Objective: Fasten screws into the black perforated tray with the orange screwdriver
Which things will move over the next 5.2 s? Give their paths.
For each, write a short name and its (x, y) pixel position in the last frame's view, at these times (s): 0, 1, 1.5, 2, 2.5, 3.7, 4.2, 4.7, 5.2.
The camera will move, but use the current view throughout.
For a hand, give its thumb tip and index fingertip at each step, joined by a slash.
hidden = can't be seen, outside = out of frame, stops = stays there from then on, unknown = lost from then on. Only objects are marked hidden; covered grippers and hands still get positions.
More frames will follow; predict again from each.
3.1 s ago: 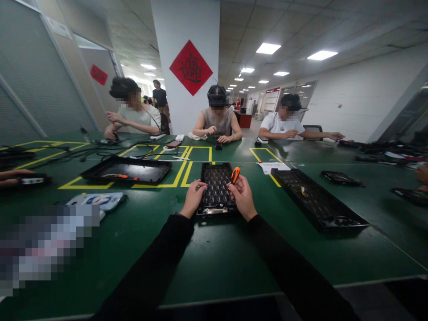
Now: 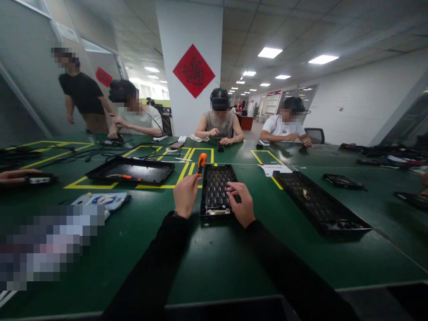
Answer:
orange and black screwdriver: (201, 164) (192, 188) (189, 187) stops
black perforated tray: (219, 190) (222, 191) (264, 177) (311, 179) (330, 191) (317, 201) (314, 199) (314, 199) (317, 200)
black perforated tray: (314, 199) (314, 199) (314, 199) (313, 205) (260, 207) (215, 196) stops
small circuit board with yellowish wires: (306, 194) (306, 194) (286, 196) (269, 198) (253, 199) (217, 190) stops
small circuit board with yellowish wires: (218, 212) (218, 212) (282, 196) (336, 200) (358, 220) (354, 231) stops
left hand: (200, 182)/(201, 180) (198, 197)/(192, 198) (222, 196)/(219, 198) (310, 204)/(294, 198) (236, 207)/(235, 203) (200, 199)/(203, 187) stops
right hand: (230, 194)/(228, 185) (239, 188)/(240, 191) (285, 171)/(287, 175) (334, 176)/(337, 181) (354, 193)/(356, 196) (342, 211)/(345, 210) (333, 224)/(338, 228) (333, 224)/(340, 227) (335, 221)/(343, 224)

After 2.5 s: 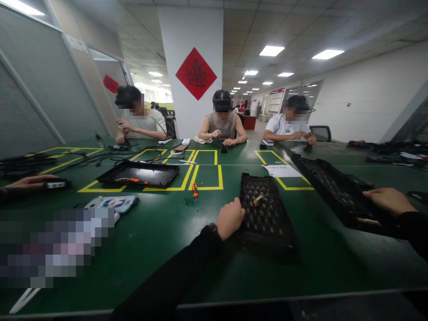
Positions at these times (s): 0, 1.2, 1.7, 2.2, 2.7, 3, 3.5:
black perforated tray: (338, 192) (324, 202) stops
black perforated tray: (265, 210) (220, 199) (221, 201) (221, 200) (222, 200) (222, 201) hidden
small circuit board with yellowish wires: (257, 201) (222, 191) stops
small circuit board with yellowish wires: (368, 221) (364, 233) (364, 233) (364, 233) (366, 233) (359, 233) (360, 231)
left hand: (241, 208)/(240, 205) (205, 201)/(208, 189) stops
right hand: (364, 193)/(366, 197) (351, 212)/(355, 212) (342, 226)/(347, 230) (342, 226)/(350, 229) (344, 222)/(352, 226) (337, 207)/(337, 204) (355, 224)/(359, 225)

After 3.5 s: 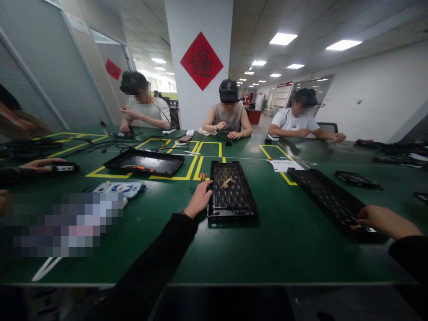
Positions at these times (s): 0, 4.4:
right hand: (357, 220)/(361, 221) (294, 174)/(294, 176)

